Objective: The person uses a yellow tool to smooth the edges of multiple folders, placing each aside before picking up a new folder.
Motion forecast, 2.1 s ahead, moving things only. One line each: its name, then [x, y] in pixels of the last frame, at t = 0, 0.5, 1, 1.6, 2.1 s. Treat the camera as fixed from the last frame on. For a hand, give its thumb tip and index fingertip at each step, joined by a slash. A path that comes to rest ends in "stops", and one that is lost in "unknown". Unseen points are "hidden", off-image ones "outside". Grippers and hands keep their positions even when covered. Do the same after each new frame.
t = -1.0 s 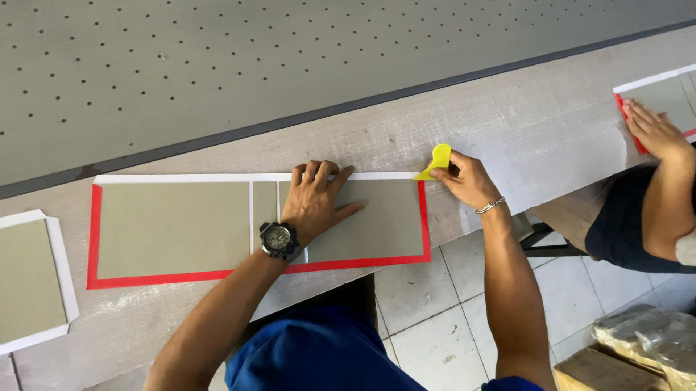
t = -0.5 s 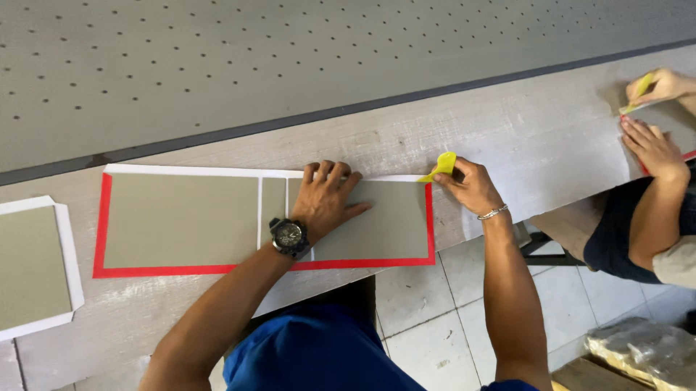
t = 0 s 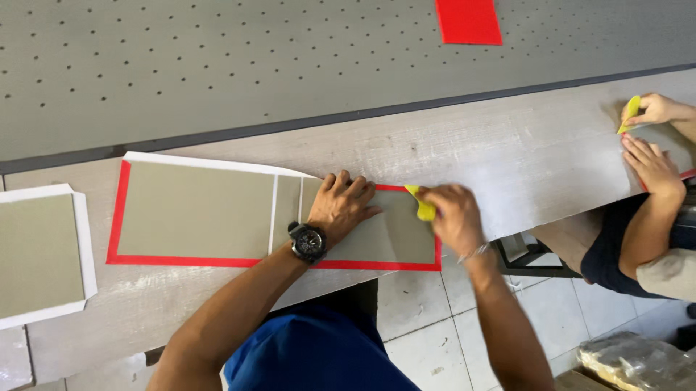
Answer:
long gray folder board with red edges: [276, 216] [278, 220] [277, 219] [280, 219] [317, 214]
yellow plastic smoothing tool: [422, 203] [395, 202] [365, 217] [432, 202] [375, 203]
left hand: [379, 210]/[372, 189] [356, 225]/[361, 195] [346, 211]/[343, 187] [313, 212]/[300, 175] [340, 200]/[333, 176]
right hand: [422, 209]/[421, 197] [403, 208]/[387, 197] [385, 220]/[370, 207] [436, 207]/[425, 198] [384, 209]/[369, 200]

